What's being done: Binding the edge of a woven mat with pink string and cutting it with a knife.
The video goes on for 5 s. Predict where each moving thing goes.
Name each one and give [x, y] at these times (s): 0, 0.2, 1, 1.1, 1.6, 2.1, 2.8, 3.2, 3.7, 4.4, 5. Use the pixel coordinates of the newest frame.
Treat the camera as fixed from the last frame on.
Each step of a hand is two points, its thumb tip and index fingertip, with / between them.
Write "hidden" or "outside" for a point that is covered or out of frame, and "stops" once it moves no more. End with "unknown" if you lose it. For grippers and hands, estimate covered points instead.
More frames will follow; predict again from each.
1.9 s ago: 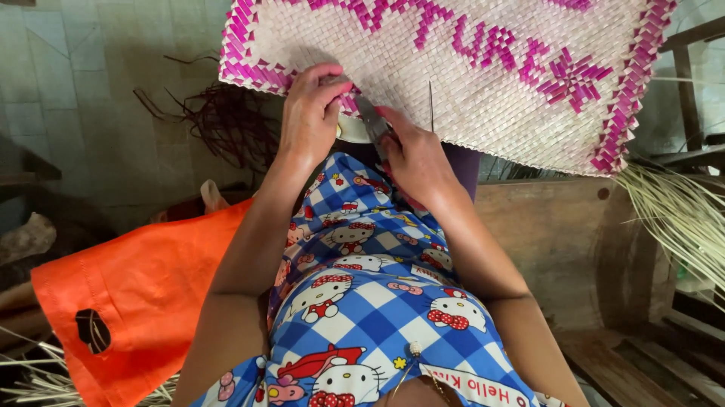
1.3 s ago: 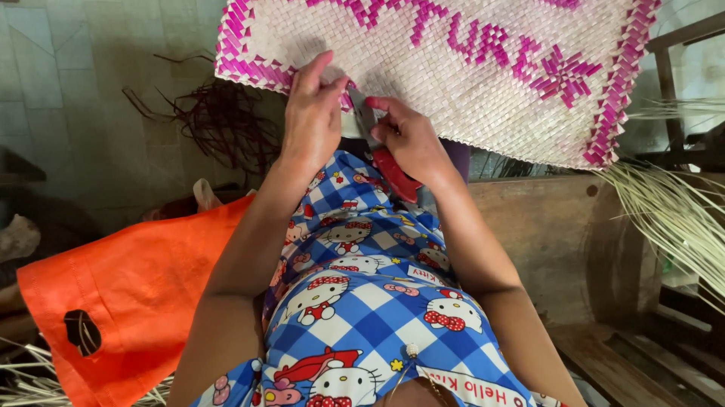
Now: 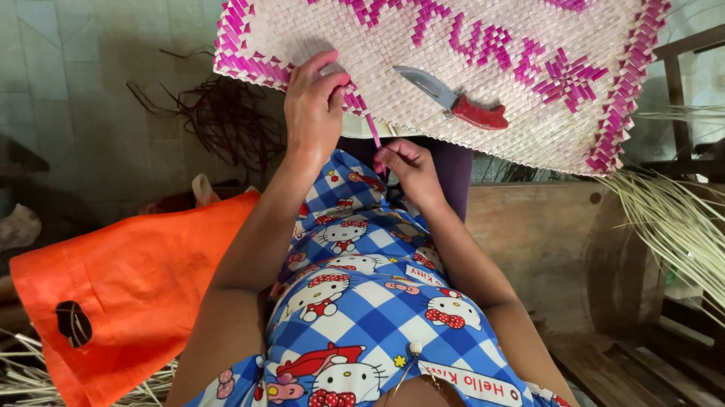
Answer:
woven mat with pink lettering: [442, 51] [442, 51] [445, 64] [445, 64] [445, 30] [449, 29] [434, 31] [429, 28] [451, 44] stops
pink binding strip: [375, 136] [376, 135] [380, 140] [380, 140] [415, 114] [410, 128] [413, 149] [412, 148] [437, 168] [405, 154] [441, 136]
left hand: [342, 91]/[346, 82] [342, 92]/[345, 82] [343, 90]/[343, 86] [344, 91]/[342, 86] [354, 85]/[352, 83] [356, 80]/[356, 80] [359, 87]/[341, 85] [342, 84]/[331, 81] [440, 161]/[437, 158] [421, 165]/[427, 156] [327, 134]/[314, 139]
right hand: [381, 154]/[378, 160] [385, 155]/[384, 164] [392, 161]/[397, 172] [394, 163]/[399, 173] [439, 125]/[436, 136] [429, 147]/[429, 161] [441, 179]/[438, 182] [460, 182]/[459, 177] [443, 169]/[441, 167] [434, 165]/[417, 171] [508, 148]/[508, 151]

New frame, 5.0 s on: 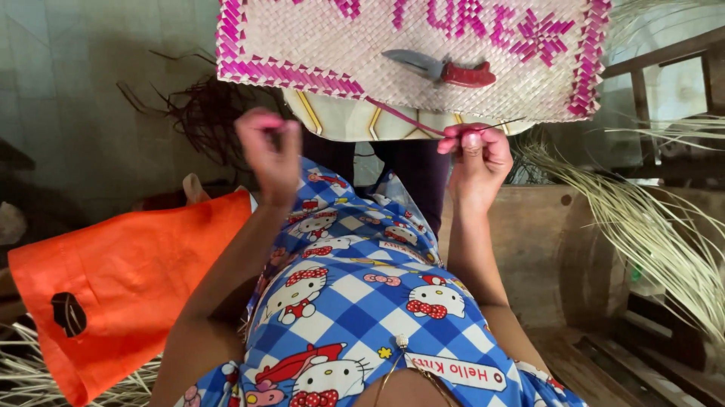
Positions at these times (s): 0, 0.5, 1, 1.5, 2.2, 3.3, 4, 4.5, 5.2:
woven mat with pink lettering: [412, 28] [413, 29] [403, 37] [413, 36] [406, 9] [408, 3] outside outside [401, 6]
pink binding strip: [410, 121] [406, 121] [406, 127] [391, 136] [394, 117] [396, 120] [399, 118] [390, 122] [384, 112]
long thin metal needle: [498, 124] [492, 118] [461, 141] [461, 125] hidden [475, 78] [460, 78] [387, 112] [383, 111]
left hand: [293, 118]/[280, 123] [283, 70]/[274, 68] [377, 109]/[382, 99] [346, 129]/[349, 119] [334, 80]/[313, 63] [382, 120]/[380, 109] [376, 95]/[358, 86] [351, 74]/[347, 76] [361, 78]/[360, 76]
right hand: [475, 133]/[476, 136] [462, 126]/[466, 121] [442, 147]/[444, 141] [437, 136]/[435, 132] [428, 84]/[423, 77] [444, 89]/[445, 84] [444, 87]/[441, 82] [396, 131]/[388, 125] [391, 128]/[383, 128]

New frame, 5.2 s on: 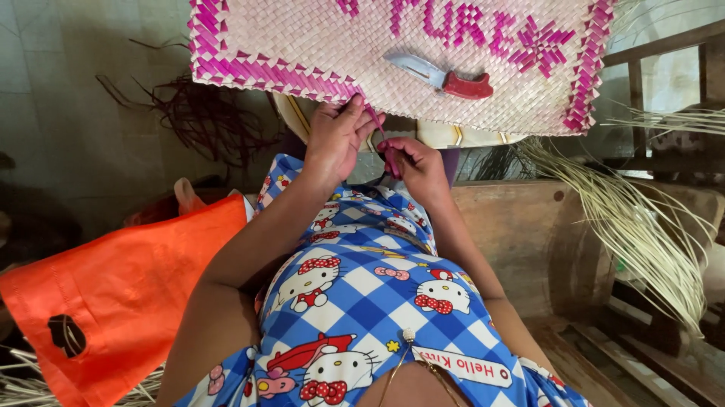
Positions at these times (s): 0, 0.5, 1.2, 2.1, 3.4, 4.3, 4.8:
pink binding strip: [382, 133] [384, 130] [382, 148] [388, 145] [384, 147] [384, 145] [384, 141]
long thin metal needle: [382, 133] [385, 132] hidden [459, 90] [384, 135] [385, 137] [384, 130]
left hand: [358, 99]/[358, 96] [370, 113]/[354, 96] [369, 107]/[360, 98] [348, 98]/[348, 89] [366, 121]/[355, 104] [370, 110]/[361, 105] [356, 98]/[350, 95]
right hand: [390, 150]/[382, 150] [402, 144]/[390, 141] [416, 130]/[415, 122] [428, 115]/[429, 111] [394, 153]/[386, 150] [395, 150]/[387, 148] [399, 143]/[392, 138]

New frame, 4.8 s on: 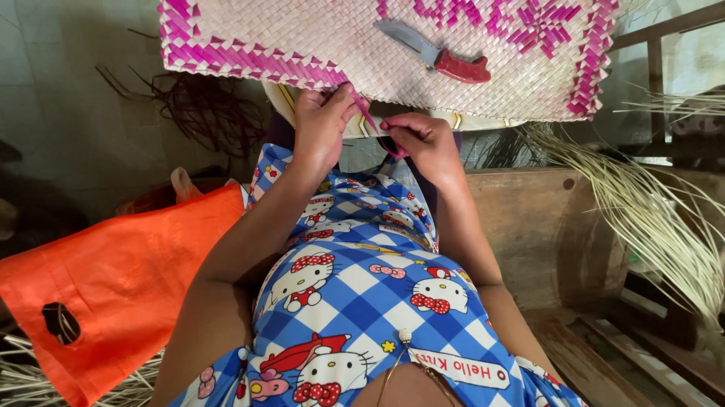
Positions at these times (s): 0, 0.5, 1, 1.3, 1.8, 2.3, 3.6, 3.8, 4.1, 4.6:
pink binding strip: [377, 131] [377, 129] [372, 125] [372, 126] [372, 128] [368, 126] [350, 103] [347, 106] [351, 106] [359, 112]
long thin metal needle: [377, 119] [376, 112] [372, 114] [369, 111] [363, 103] [352, 89] [323, 51] [329, 57] stops
left hand: [349, 86]/[343, 83] [353, 88]/[335, 105] [328, 86]/[335, 85] [327, 86]/[337, 90] [327, 86]/[336, 94] [331, 93]/[333, 84] [322, 78]/[321, 98] [328, 84]/[338, 97] [339, 99]/[343, 99] [354, 109]/[347, 105]
right hand: [393, 133]/[386, 127] [384, 119]/[380, 119] [385, 129]/[382, 129] [382, 129]/[379, 125] [379, 126]/[379, 125] [376, 123]/[376, 129] [365, 119]/[355, 93] [353, 113]/[348, 104] [346, 105]/[355, 106] [361, 104]/[361, 110]

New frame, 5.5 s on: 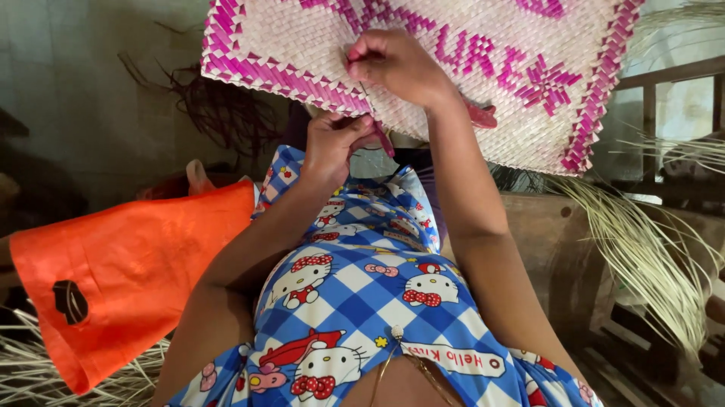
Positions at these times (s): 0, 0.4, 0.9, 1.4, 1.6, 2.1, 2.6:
pink binding strip: [384, 138] [369, 100] [368, 105] [363, 104] [365, 103] [365, 95] [365, 85]
long thin metal needle: [361, 83] [346, 34] [348, 46] [345, 39] [345, 39] [346, 39] hidden
right hand: [351, 70]/[350, 71] [340, 18]/[336, 29] [349, 68]/[353, 72] [370, 122]/[376, 120] [377, 129]/[381, 126] [359, 54]/[340, 46] [372, 67]/[358, 64]

